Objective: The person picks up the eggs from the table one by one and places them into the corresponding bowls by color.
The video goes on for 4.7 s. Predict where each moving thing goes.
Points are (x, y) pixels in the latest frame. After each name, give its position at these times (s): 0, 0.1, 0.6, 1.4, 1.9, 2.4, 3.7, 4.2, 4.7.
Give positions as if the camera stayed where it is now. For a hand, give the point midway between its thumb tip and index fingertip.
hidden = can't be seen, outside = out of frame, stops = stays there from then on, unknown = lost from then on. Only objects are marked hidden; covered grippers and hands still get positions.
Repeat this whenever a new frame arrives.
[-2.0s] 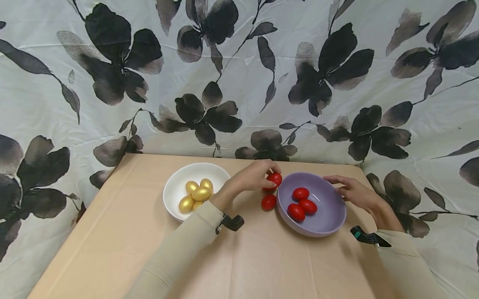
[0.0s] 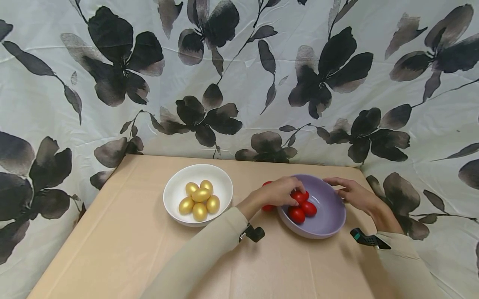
left hand: (301, 200) (301, 201) (302, 204) (289, 188) (280, 179) (278, 179) (274, 183) stops

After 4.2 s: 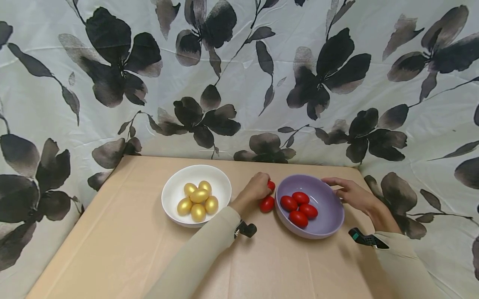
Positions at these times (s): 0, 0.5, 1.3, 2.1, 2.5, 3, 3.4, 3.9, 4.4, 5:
red egg: (271, 186) (270, 184) (268, 178) (272, 176) (276, 178) (286, 186) (293, 193) (299, 198) (301, 204) (299, 206)
left hand: (269, 186) (269, 183) (267, 178) (274, 176) (278, 178) (289, 186) (295, 194) (301, 200) (304, 207) (301, 208)

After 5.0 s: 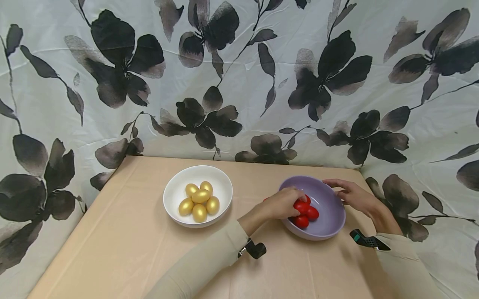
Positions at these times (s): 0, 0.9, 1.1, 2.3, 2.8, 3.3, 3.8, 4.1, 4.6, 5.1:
red egg: (301, 207) (292, 213) stops
red egg: (268, 206) (268, 206) (268, 206) (269, 205) (269, 205) (268, 202) (268, 194) (269, 190) (272, 186) (278, 184)
left hand: (302, 209) (278, 184) (276, 187) (271, 204) (271, 205) (270, 201) (270, 194) (270, 190) (274, 186) (281, 184)

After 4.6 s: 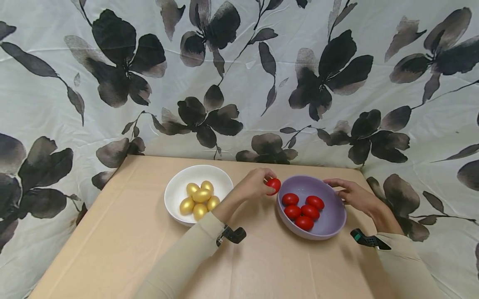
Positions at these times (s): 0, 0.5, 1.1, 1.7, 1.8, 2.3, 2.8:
red egg: (273, 185) (279, 183) (288, 187) (292, 191) (293, 192) (295, 195) (296, 196)
left hand: (275, 185) (281, 184) (290, 188) (295, 192) (295, 193) (298, 195) (299, 196)

